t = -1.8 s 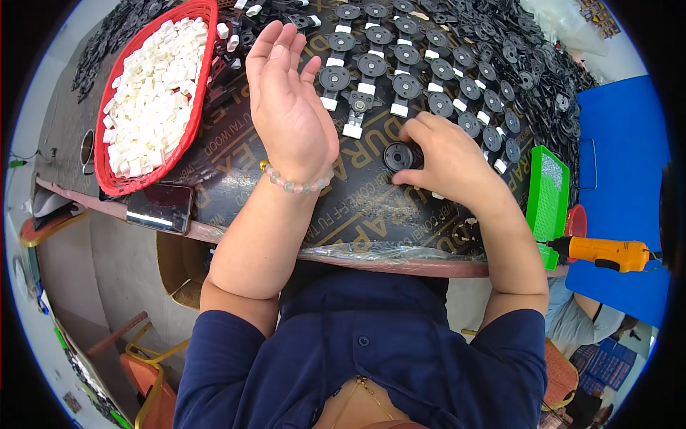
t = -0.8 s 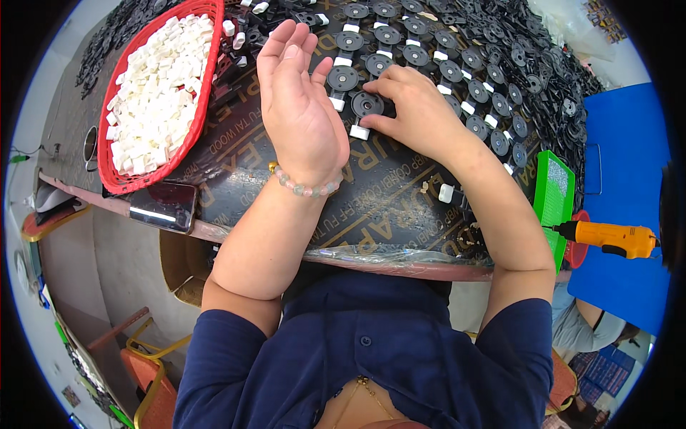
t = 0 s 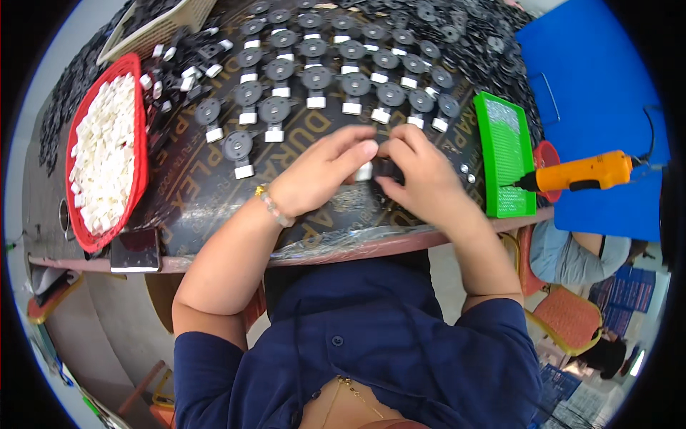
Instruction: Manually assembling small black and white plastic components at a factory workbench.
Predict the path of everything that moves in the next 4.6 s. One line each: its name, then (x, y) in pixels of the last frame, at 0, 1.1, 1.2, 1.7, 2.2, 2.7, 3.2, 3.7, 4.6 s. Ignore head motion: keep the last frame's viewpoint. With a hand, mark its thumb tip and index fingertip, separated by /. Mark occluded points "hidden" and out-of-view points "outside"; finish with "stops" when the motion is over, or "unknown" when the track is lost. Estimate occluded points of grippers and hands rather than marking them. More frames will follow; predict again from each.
black bracket with white tip: (377, 169) (356, 142) (356, 142) (362, 146) (365, 152) (348, 149) (352, 141) (343, 129) (338, 118)
black round plastic disc: hidden hidden hidden hidden hidden hidden hidden (409, 159) (364, 129)
flat black plastic bracket: hidden hidden hidden hidden hidden hidden hidden (410, 179) (411, 205)
small metal bearing: hidden hidden hidden hidden (369, 143) (362, 139) (354, 134) (341, 121) (335, 109)
left hand: (369, 141)/(374, 136) (351, 147)/(355, 116) (352, 147)/(355, 116) (359, 151)/(361, 121) (362, 151)/(366, 126) (354, 139)/(355, 126) (348, 128)/(355, 116) (329, 116)/(342, 103) (321, 106)/(332, 96)
right hand: (385, 182)/(385, 155) (435, 155)/(437, 141) (430, 160)/(429, 147) (432, 153)/(427, 138) (395, 121)/(385, 108) (491, 79)/(492, 69) (495, 53)/(498, 50) (414, 156)/(408, 150) (378, 150)/(369, 123)

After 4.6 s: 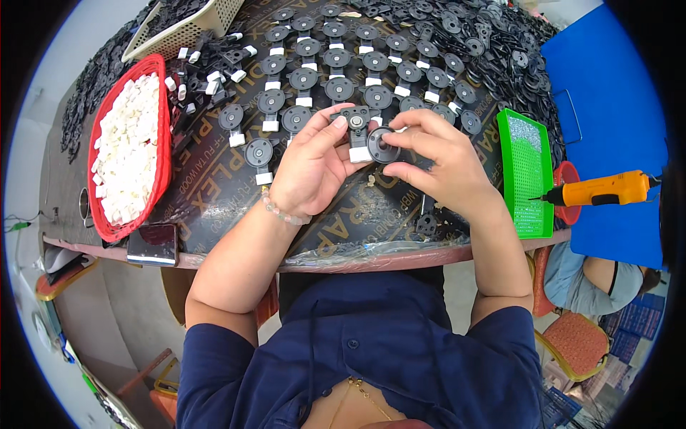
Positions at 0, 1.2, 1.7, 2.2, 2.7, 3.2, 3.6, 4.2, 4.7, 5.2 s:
black bracket with white tip: (358, 132) (364, 151) (338, 156) stops
black round plastic disc: (383, 145) (369, 128) (338, 134) (335, 129) stops
flat black plastic bracket: (427, 221) (427, 221) (427, 221) (426, 208) (510, 95) hidden hidden hidden hidden hidden
black bracket with white tip: hidden hidden hidden hidden hidden (233, 58) (237, 49) (375, 151) (383, 166) (372, 167)
small metal bearing: (448, 180) (448, 180) (448, 180) (448, 180) (448, 180) (448, 180) (448, 180) (448, 180) (401, 167) hidden
left hand: (342, 118)/(353, 108) (339, 117)/(360, 106) (251, 89)/(256, 67) (255, 92)/(262, 67) (340, 116)/(348, 93) (322, 122)/(316, 85) (288, 110)/(238, 68) (371, 158)/(378, 117) (384, 173)/(390, 141) (380, 160)/(386, 142)
right hand: (397, 165)/(388, 138) (365, 149)/(385, 111) (334, 151)/(355, 122) (427, 225)/(421, 181) (497, 101)/(517, 74) (245, 61)/(245, 37) (235, 56)/(243, 28) (465, 191)/(467, 182) (410, 166)/(410, 163) (468, 106)/(470, 99)

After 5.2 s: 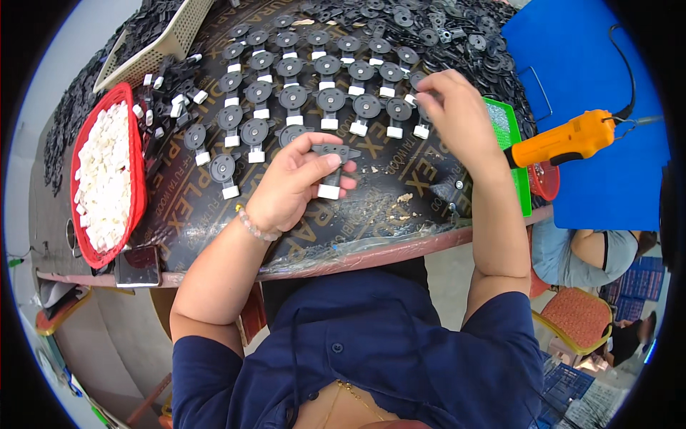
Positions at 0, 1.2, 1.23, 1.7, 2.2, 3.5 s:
black round plastic disc: hidden hidden hidden (448, 62) (350, 131) (337, 141)
left hand: (336, 160)/(342, 142) (317, 149)/(336, 131) (317, 148)/(336, 131) (321, 147)/(338, 129) (322, 145)/(335, 126) (244, 116)/(245, 89)
right hand: (423, 96)/(425, 88) (462, 75)/(466, 74) (462, 77)/(466, 75) (457, 59)/(454, 62) (352, 149)/(365, 134) (339, 153)/(337, 118)

